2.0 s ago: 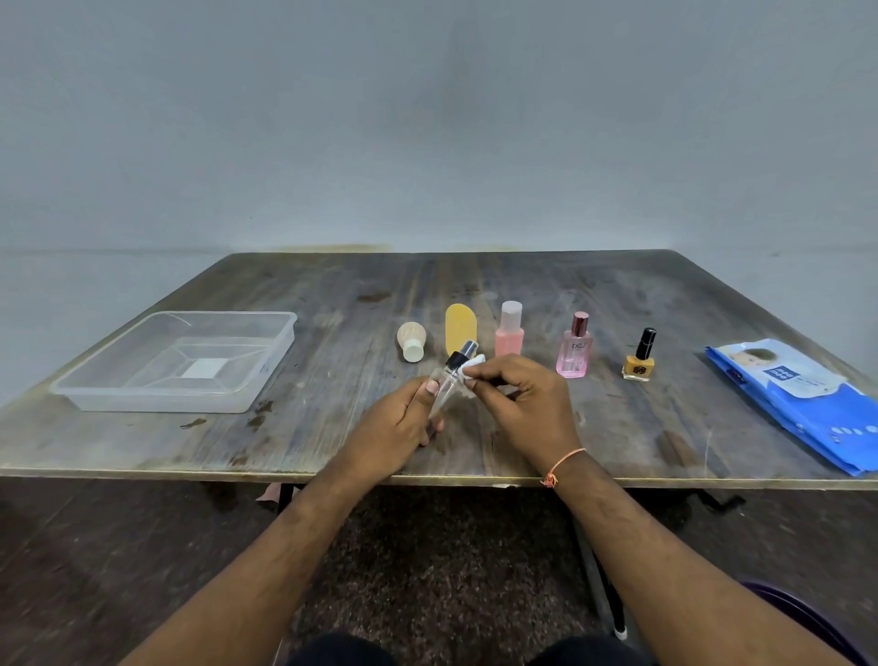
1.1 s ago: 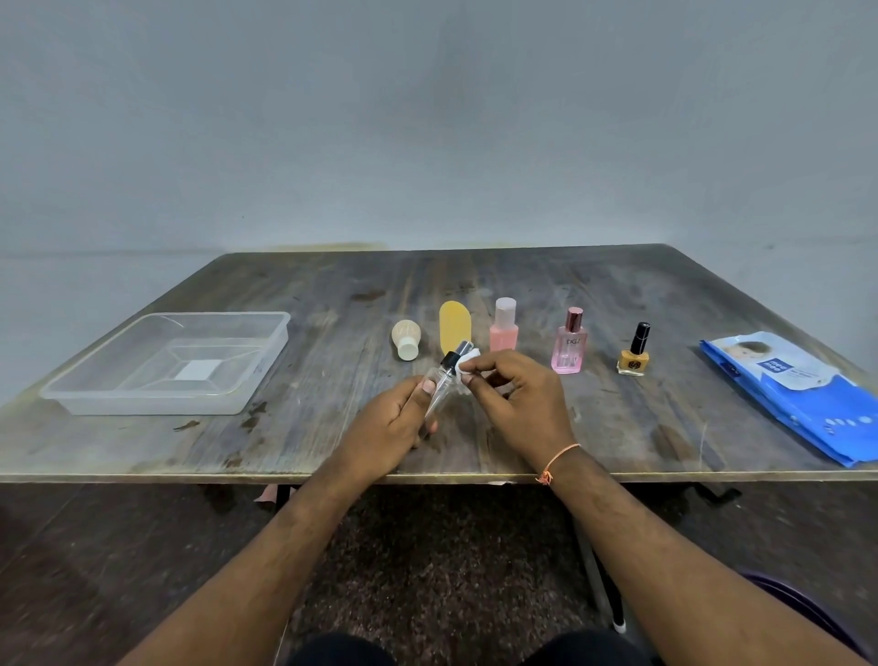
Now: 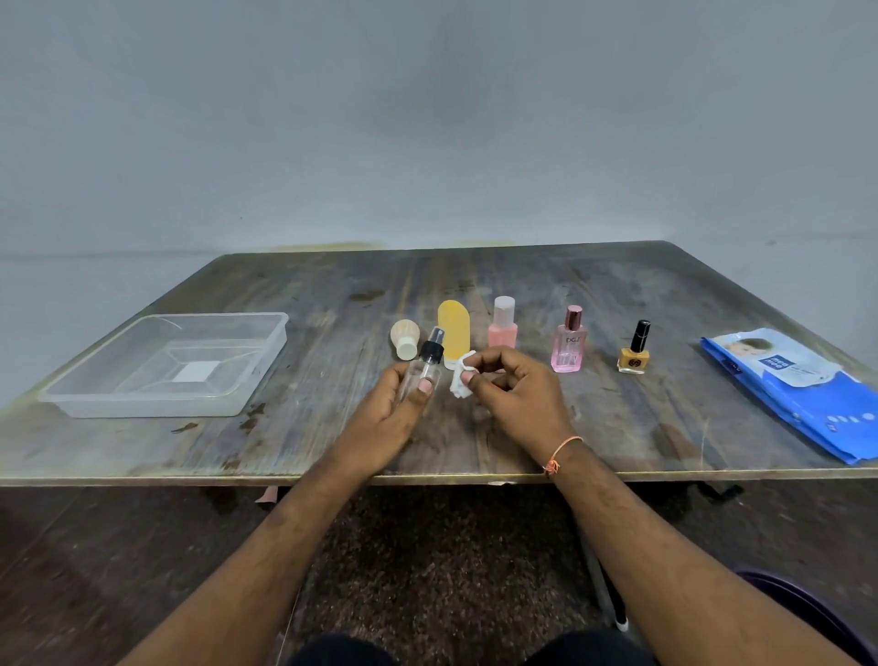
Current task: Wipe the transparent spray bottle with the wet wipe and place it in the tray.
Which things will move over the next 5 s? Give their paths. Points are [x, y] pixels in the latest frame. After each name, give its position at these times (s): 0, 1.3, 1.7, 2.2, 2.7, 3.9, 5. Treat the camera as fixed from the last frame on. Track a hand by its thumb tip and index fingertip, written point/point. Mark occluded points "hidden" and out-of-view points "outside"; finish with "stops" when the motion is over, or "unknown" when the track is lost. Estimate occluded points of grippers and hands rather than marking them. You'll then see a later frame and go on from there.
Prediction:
transparent spray bottle with black nozzle: [423, 375] [437, 388] [434, 389] [430, 385] [438, 380] [431, 386] [435, 404]
white wet wipe: [461, 376] [468, 361] [465, 367] [462, 368] [481, 356] [484, 356] [460, 367]
left hand: [432, 374]/[432, 367] [433, 381]/[449, 392] [452, 399]/[450, 391] [452, 406]/[449, 375] [438, 390]/[442, 373] [443, 408]/[426, 359] [424, 417]/[440, 378]
right hand: [465, 372]/[468, 363] [473, 374]/[469, 364] [467, 380]/[465, 371] [464, 382]/[463, 375] [483, 360]/[486, 355] [486, 362]/[483, 354] [464, 371]/[460, 363]

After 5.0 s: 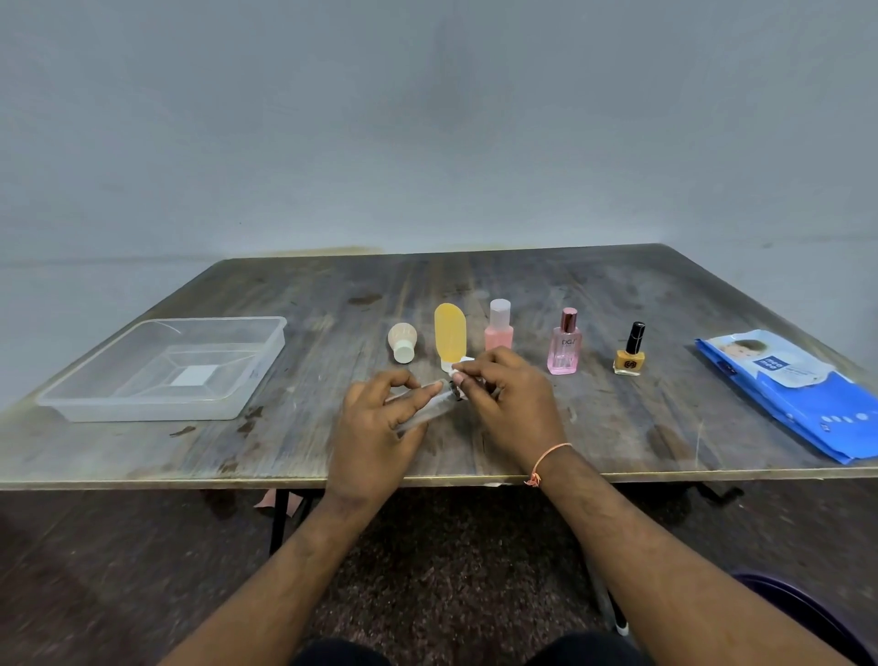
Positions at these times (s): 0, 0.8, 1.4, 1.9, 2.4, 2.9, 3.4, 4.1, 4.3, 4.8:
transparent spray bottle with black nozzle: [431, 406] [427, 395] [430, 382] [432, 381] [437, 403] [424, 380] [431, 381] [430, 381] [419, 369] [334, 314]
white wet wipe: [456, 369] [465, 360] [464, 368] [468, 367] [463, 386] [459, 380] [461, 382] [493, 421] [496, 411] [496, 411]
left hand: [420, 420]/[436, 381] [435, 402]/[413, 371] [415, 379]/[420, 391] [437, 395]/[413, 369] [444, 427]/[428, 386] [426, 394]/[408, 371] [443, 409]/[417, 378] [439, 410]/[418, 371] [428, 394]/[416, 368] [346, 337]/[329, 292]
right hand: [460, 374]/[456, 365] [463, 375]/[462, 366] [462, 383]/[462, 376] [467, 378]/[466, 372] [467, 379]/[465, 371] [458, 387]/[457, 381] [467, 377]/[465, 371] [492, 405]/[487, 407] [477, 383]/[474, 381] [338, 320]/[350, 314]

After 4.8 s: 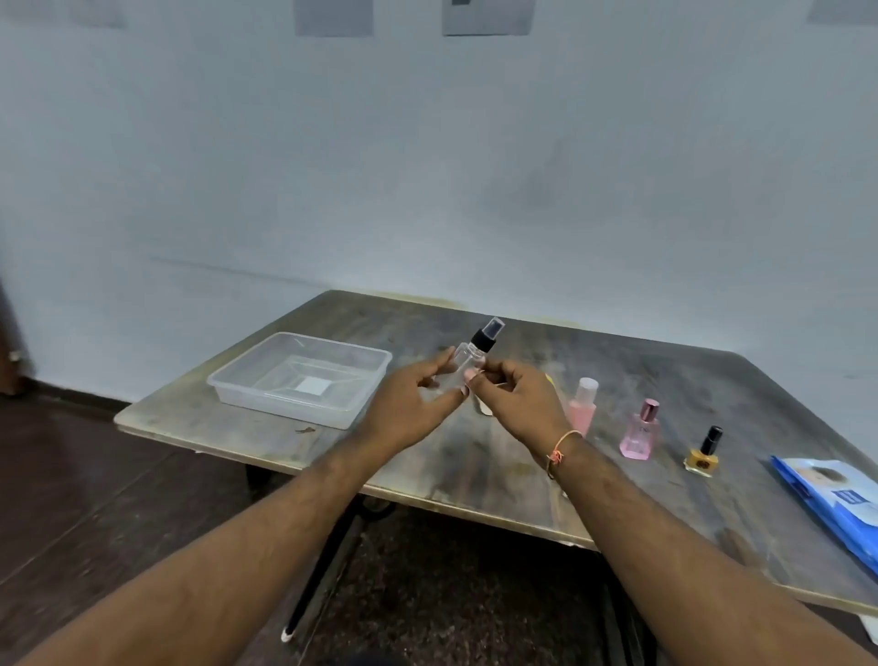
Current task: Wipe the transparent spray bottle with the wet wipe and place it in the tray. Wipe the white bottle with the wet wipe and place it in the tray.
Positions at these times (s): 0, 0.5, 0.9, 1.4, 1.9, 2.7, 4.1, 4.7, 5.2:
transparent spray bottle with black nozzle: [461, 364] [350, 337] [339, 375] [329, 384] [336, 386] stops
white squeeze bottle: [484, 405] [484, 405] [484, 405] [484, 405] [484, 405] [484, 405] [484, 405] [490, 391] [454, 421]
left hand: [470, 385]/[459, 345] [352, 354]/[344, 316] [340, 390]/[330, 366] [341, 388]/[329, 364] [343, 393]/[320, 352] [354, 373]/[328, 347] [465, 444]/[472, 406] [494, 398]/[473, 392] [446, 439]/[440, 436]
right hand: [468, 370]/[469, 366] [357, 333]/[360, 320] [340, 369]/[349, 361] [334, 378]/[343, 366] [342, 389]/[358, 360] [464, 430]/[470, 401] [559, 479]/[554, 457] [561, 473]/[554, 454] [558, 470]/[550, 459]

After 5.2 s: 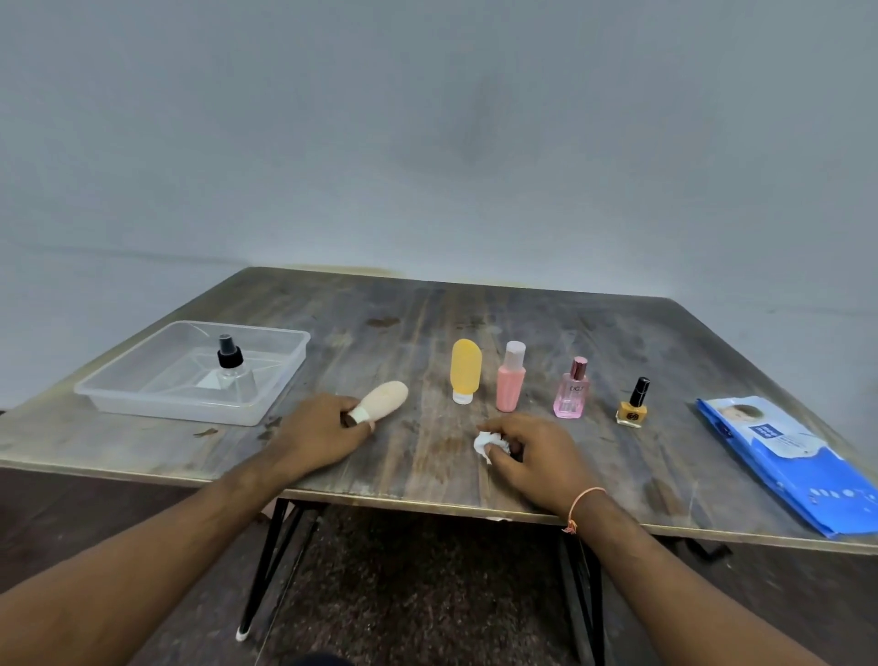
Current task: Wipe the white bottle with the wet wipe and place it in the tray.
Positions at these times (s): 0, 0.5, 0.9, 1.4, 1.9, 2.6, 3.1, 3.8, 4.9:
white wet wipe: [488, 444] [462, 413] [458, 414] [450, 417] [419, 432] [419, 432] [438, 423] [452, 420] [432, 437]
white squeeze bottle: [381, 401] [430, 425] [432, 429] [430, 431] [420, 429] [418, 429] [425, 428] [429, 426] [420, 426]
left hand: [370, 423]/[365, 420] [420, 450]/[427, 412] [416, 449]/[423, 411] [416, 448]/[421, 409] [416, 450]/[417, 411] [417, 448]/[418, 415] [415, 440]/[418, 413] stops
right hand: [487, 443]/[480, 432] [463, 413]/[462, 400] [456, 414]/[455, 407] [454, 414]/[454, 411] [425, 427]/[421, 425] [422, 431]/[416, 427] [441, 417]/[439, 413] [457, 411]/[460, 408] [432, 428]/[428, 424]

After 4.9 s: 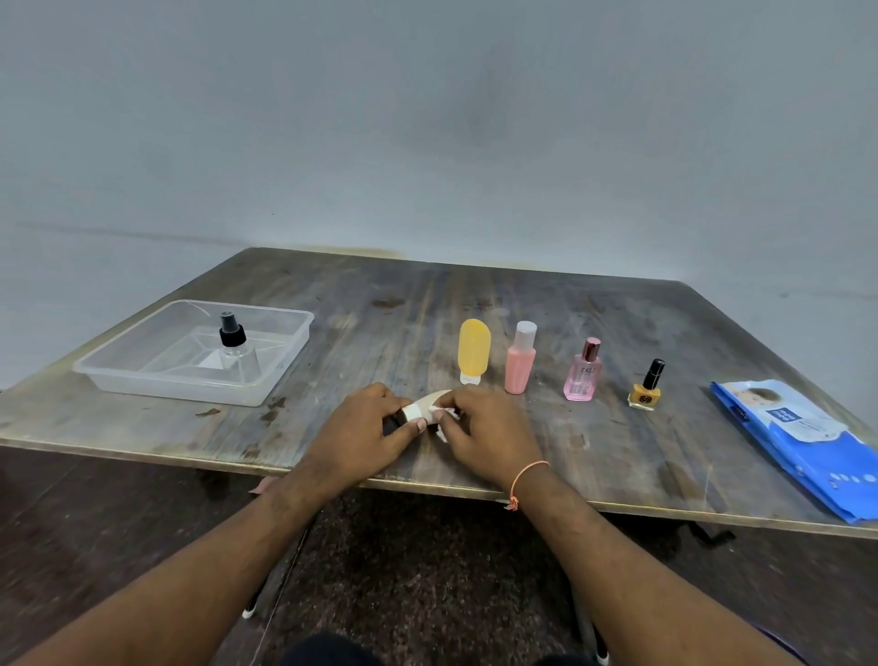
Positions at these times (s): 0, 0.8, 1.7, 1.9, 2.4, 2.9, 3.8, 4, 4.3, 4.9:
white wet wipe: [440, 419] [443, 407] [433, 413] [429, 412] [470, 393] [421, 409] [452, 399] [450, 397] [432, 404] [446, 395]
right hand: [440, 410]/[437, 406] [449, 397]/[446, 394] [442, 405]/[438, 400] [428, 414]/[429, 403] [475, 391]/[475, 390] [428, 411]/[422, 407] [451, 399]/[451, 392] [450, 399]/[450, 393] [433, 409]/[431, 401] [453, 390]/[452, 386]

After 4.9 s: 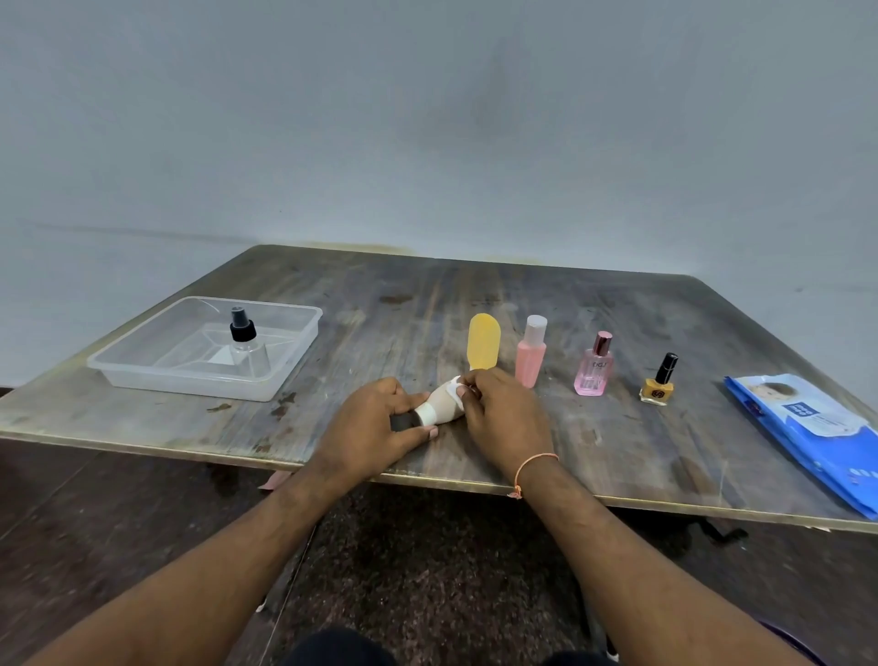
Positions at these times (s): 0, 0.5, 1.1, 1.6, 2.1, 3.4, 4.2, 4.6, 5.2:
white wet wipe: [456, 390] [472, 387] [446, 399] [451, 398] [463, 398] [444, 399] [454, 395] [440, 415] [457, 400]
white squeeze bottle: [443, 404] [449, 402] [439, 405] [437, 402] [444, 402] [440, 406] [443, 406] [439, 403] [434, 364]
left hand: [436, 428]/[432, 385] [435, 430]/[431, 388] [431, 424]/[427, 390] [428, 411]/[428, 387] [428, 406]/[430, 389] [431, 422]/[430, 392] [434, 427]/[432, 386] [433, 425]/[429, 410] [409, 391]/[406, 364]
right hand: [463, 385]/[462, 381] [479, 379]/[477, 377] [454, 396]/[453, 392] [455, 397]/[454, 392] [474, 387]/[472, 387] [455, 395]/[447, 393] [459, 387]/[452, 383] [442, 406]/[434, 402] [472, 404]/[460, 398]

